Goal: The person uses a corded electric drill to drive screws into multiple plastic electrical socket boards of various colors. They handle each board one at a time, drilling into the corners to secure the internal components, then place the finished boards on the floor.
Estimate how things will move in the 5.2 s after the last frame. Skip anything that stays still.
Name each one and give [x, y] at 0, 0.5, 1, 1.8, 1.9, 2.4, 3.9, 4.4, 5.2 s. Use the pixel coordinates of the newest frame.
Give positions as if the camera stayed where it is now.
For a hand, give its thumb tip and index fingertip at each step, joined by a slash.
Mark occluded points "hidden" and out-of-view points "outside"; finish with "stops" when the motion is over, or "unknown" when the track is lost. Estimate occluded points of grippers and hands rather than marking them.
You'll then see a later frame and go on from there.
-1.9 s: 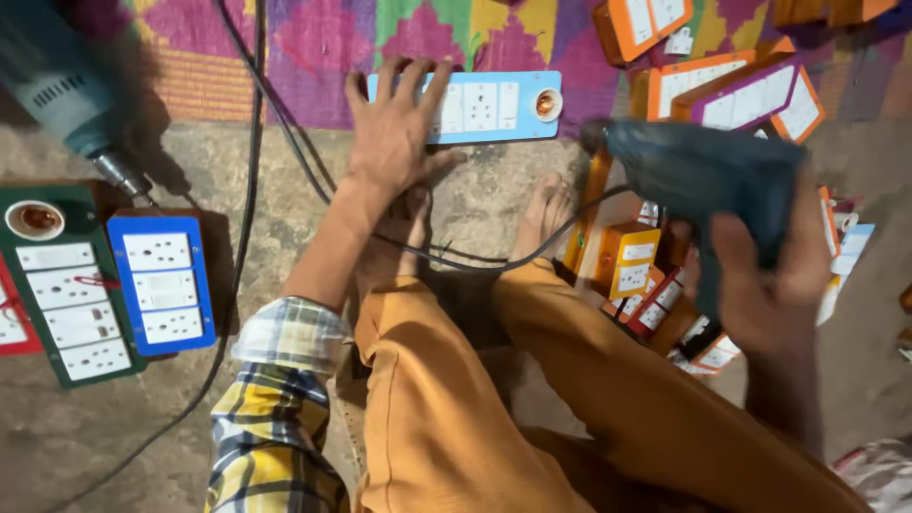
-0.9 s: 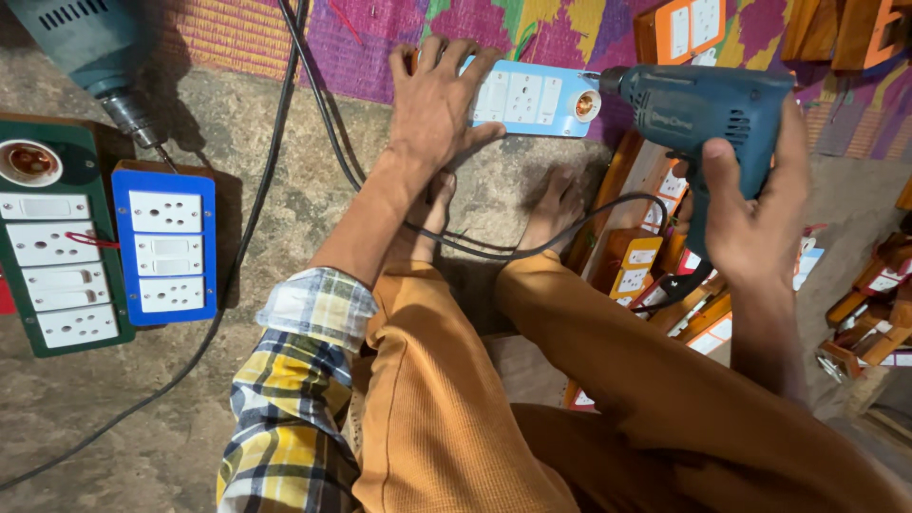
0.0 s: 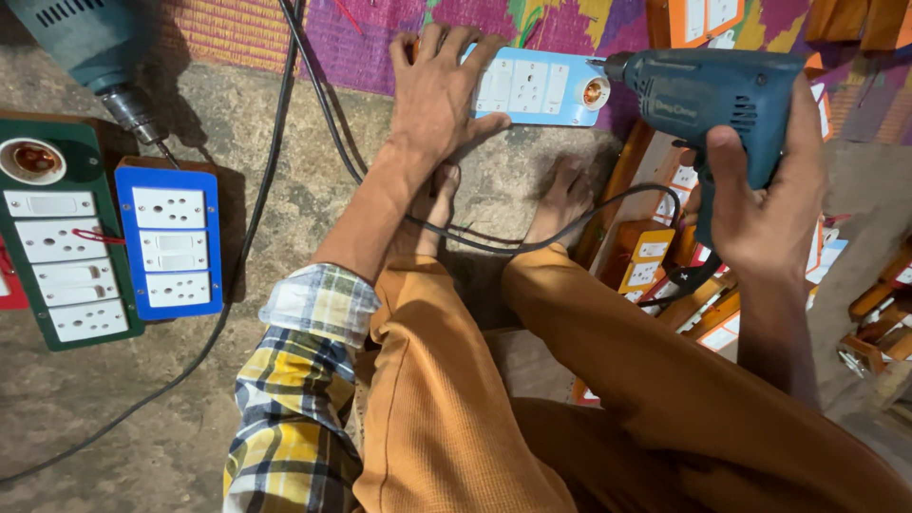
teal corded drill: [715, 103] [728, 81] [745, 150] [729, 147] [733, 146] [733, 148] [686, 154] [667, 154] [695, 81]
light blue socket board: [524, 86] [532, 92] [549, 72] [551, 73] [551, 73] [552, 74] [573, 93] [567, 90] [555, 83]
left hand: [503, 126]/[500, 37] [502, 119]/[498, 29] [524, 117]/[514, 24] [525, 115]/[513, 22] [526, 116]/[512, 23] [526, 115]/[512, 23] [515, 122]/[502, 79] unknown
right hand: [724, 141]/[758, 88] [734, 103]/[777, 58] [763, 183]/[806, 130] [743, 167]/[787, 115] [749, 184]/[796, 135] [744, 168]/[782, 126] [686, 195]/[729, 133] [666, 189]/[700, 128] [704, 133]/[769, 58]

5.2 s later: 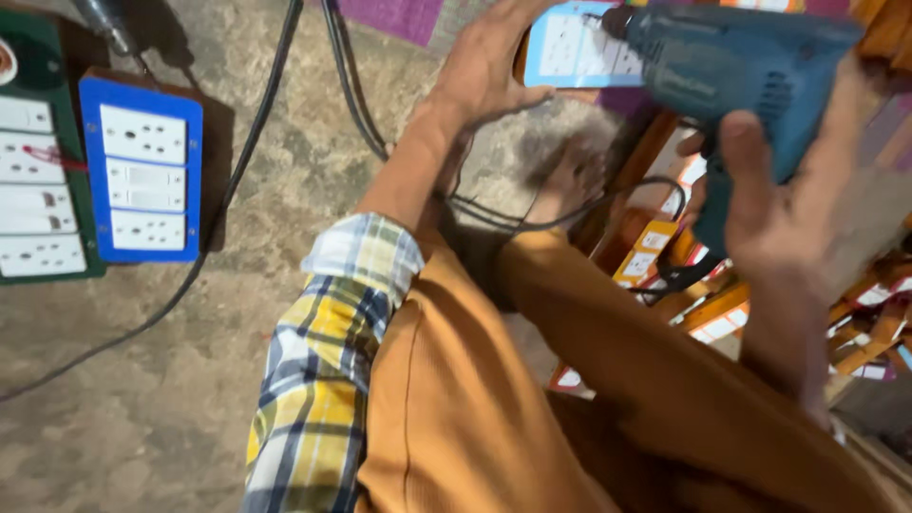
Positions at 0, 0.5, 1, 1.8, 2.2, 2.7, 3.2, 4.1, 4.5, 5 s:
teal corded drill: [741, 71] [738, 63] [742, 63] [748, 59] [755, 164] [684, 184] [724, 143] [727, 153] [711, 126] [694, 125]
light blue socket board: [598, 50] [604, 50] [603, 52] [614, 55] [513, 49] [40, 143] [88, 171] stops
small yellow socket board: [644, 254] [644, 254] [644, 254] [644, 254] [644, 254] [644, 254] [641, 256] [538, 99] stops
left hand: [546, 90]/[552, 1] [549, 88]/outside [552, 88]/outside [547, 98]/[547, 6] [440, 140]/[415, 62] [426, 141]/[412, 114] [587, 242]/[638, 240] [510, 133]/[542, 44] [522, 133]/[546, 50] [519, 135]/[545, 47]
right hand: [743, 128]/[821, 57] [734, 131]/[802, 55] [737, 126]/[814, 50] [752, 50]/[767, 37] [787, 182]/[751, 174] [674, 204]/[730, 168] [719, 163]/[747, 117] [732, 193]/[772, 148] [714, 159]/[764, 101] [697, 160]/[743, 91]

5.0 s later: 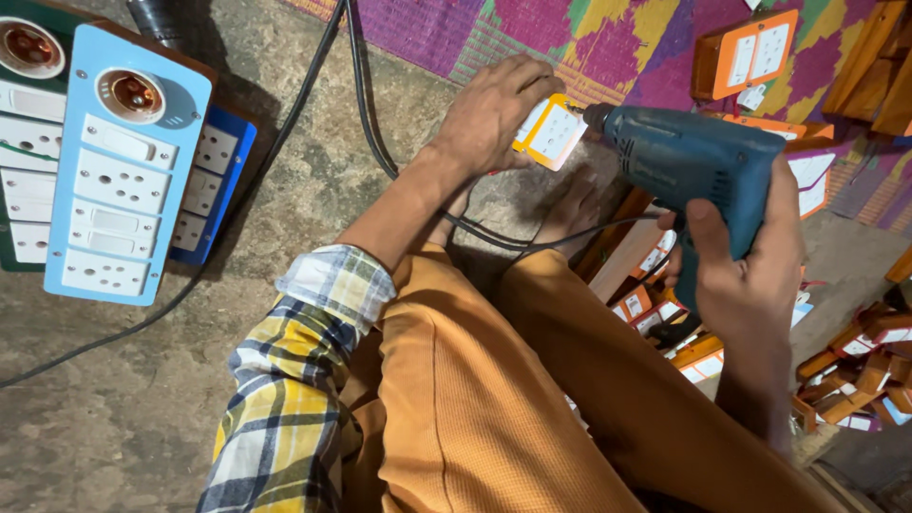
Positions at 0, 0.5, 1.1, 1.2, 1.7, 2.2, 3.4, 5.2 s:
teal corded drill: [694, 164] [696, 162] [700, 135] [698, 136] [690, 173] [674, 171] [722, 185] [671, 164]
small yellow socket board: [550, 131] [548, 132] [551, 132] [551, 131] [560, 75] [560, 74] [531, 88] [536, 84]
left hand: [527, 163]/[557, 85] [527, 162]/[556, 84] [531, 162]/[555, 83] [532, 162]/[556, 82] [545, 120]/[546, 19] [545, 121]/[550, 21] [509, 130]/[508, 44] [517, 111]/[498, 53]
right hand: [696, 196]/[739, 137] [695, 198]/[739, 142] [696, 170]/[743, 109] [699, 173]/[742, 114] [694, 214]/[733, 161] [674, 209]/[712, 156] [729, 214]/[769, 166] [676, 196]/[722, 129]

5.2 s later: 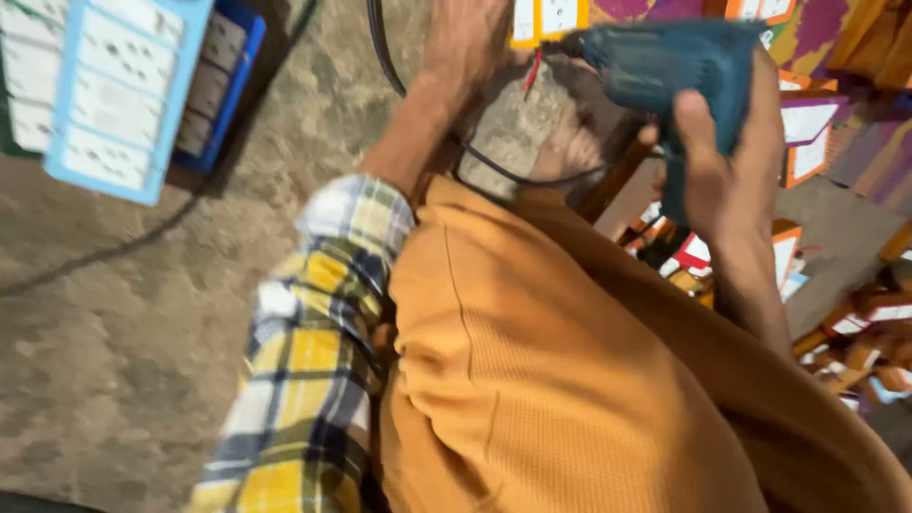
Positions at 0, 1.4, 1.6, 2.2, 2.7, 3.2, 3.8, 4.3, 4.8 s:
teal corded drill: [681, 74] [643, 168] [676, 219] [791, 434] [790, 237] [756, 119] [758, 118] [768, 89] [760, 90]
small yellow socket board: [547, 20] [166, 66] stops
long yellow socket board: [628, 194] [628, 194] [643, 167] [614, 185] [538, 67] [547, 65] [548, 64] [553, 68] [656, 14]
left hand: [526, 53]/outside [674, 89]/[738, 87] [645, 125]/[672, 140] [623, 131]/[634, 119] outside [468, 80]/outside [468, 78]/outside [469, 82]/[506, 0] [557, 42]/outside
right hand: [685, 104]/[734, 38] [628, 206]/[678, 121] [666, 271]/[711, 210] [763, 452]/[807, 445] [781, 280]/[836, 258] [756, 139]/[812, 100] [757, 138]/[814, 104] [772, 108]/[816, 69] [759, 137]/[806, 92]

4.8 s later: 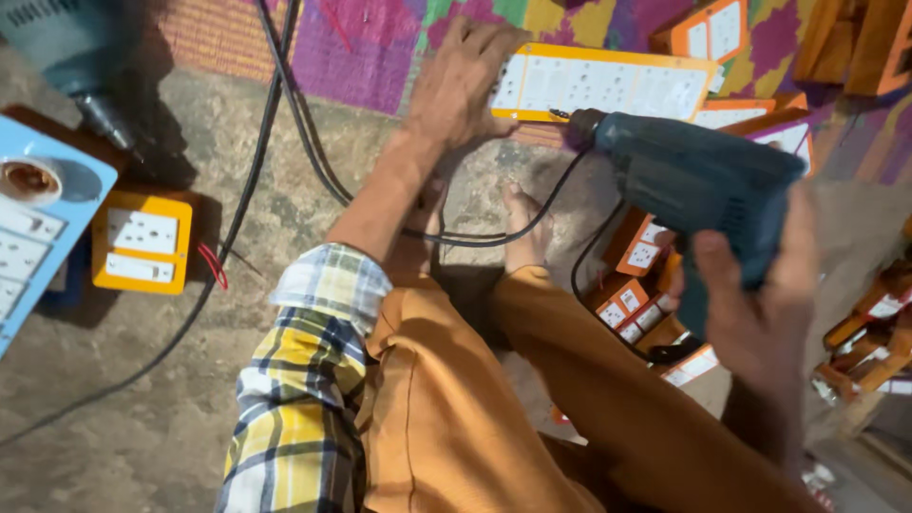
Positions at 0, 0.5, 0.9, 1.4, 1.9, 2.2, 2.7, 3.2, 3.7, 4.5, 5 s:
teal corded drill: [701, 178] [630, 189] [632, 187] [618, 161] [593, 113] [586, 113] [580, 101] [692, 137] [701, 179] [692, 173] [684, 149]
long yellow socket board: [596, 87] [578, 105] [579, 102] [575, 96] [517, 86] [512, 97] [507, 96] [483, 82] stops
left hand: [508, 119]/[520, 26] [503, 129]/[499, 53] [495, 130]/[499, 47] [504, 130]/[501, 53] [447, 143]/[426, 62] [449, 148]/[433, 65] [451, 139]/[434, 62] [379, 109]/[392, 19] [495, 87]/[505, 41] [489, 87]/[505, 39] [503, 71]/[505, 47]
right hand: [707, 230]/[750, 173] [633, 231]/[660, 168] [631, 228]/[663, 163] [619, 199]/[665, 112] [606, 162]/[653, 87] [591, 161]/[628, 76] [577, 139]/[617, 51] [700, 166]/[766, 89] [704, 204]/[748, 149] [695, 201]/[729, 152] [687, 191]/[730, 132]

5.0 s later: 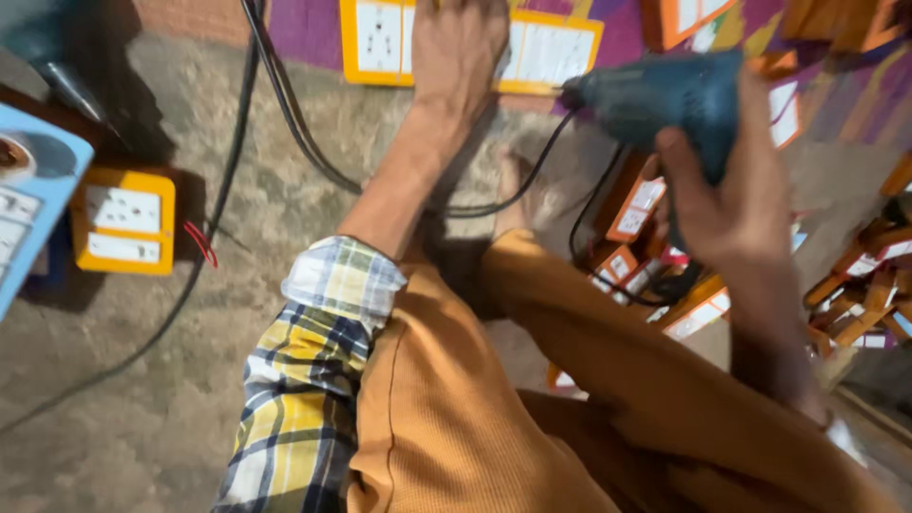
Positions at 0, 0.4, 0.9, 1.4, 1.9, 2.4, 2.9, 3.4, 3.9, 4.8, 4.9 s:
teal corded drill: [673, 107] [685, 127] [655, 128] [665, 139] [642, 165] [721, 129] [684, 113] [680, 108] [682, 78] [704, 117] [697, 118]
long yellow socket board: [470, 46] [377, 98] [209, 192] [189, 164] [197, 192] stops
small orange socket board: [691, 14] [691, 14] [691, 14] [691, 14] outside [539, 92] [544, 94] [544, 96] [547, 93] [544, 61] [548, 59]
left hand: [488, 33]/[490, 7] [396, 161]/[344, 86] [271, 243]/[204, 207] [238, 227]/[118, 178] [655, 68]/outside [508, 130]/[535, 50] [518, 118]/[540, 47] [522, 121]/[544, 47] [513, 131]/[536, 48] [518, 109]/[531, 18] [517, 104]/[531, 16]
right hand: [675, 150]/[718, 88] [681, 151]/[691, 134] [645, 155]/[684, 103] [647, 163]/[699, 118] [627, 199]/[661, 145] [731, 164]/[730, 128] [689, 137]/[700, 104] [685, 131]/[705, 100] [686, 86]/[696, 54] [710, 141]/[718, 98] [705, 147]/[715, 109]

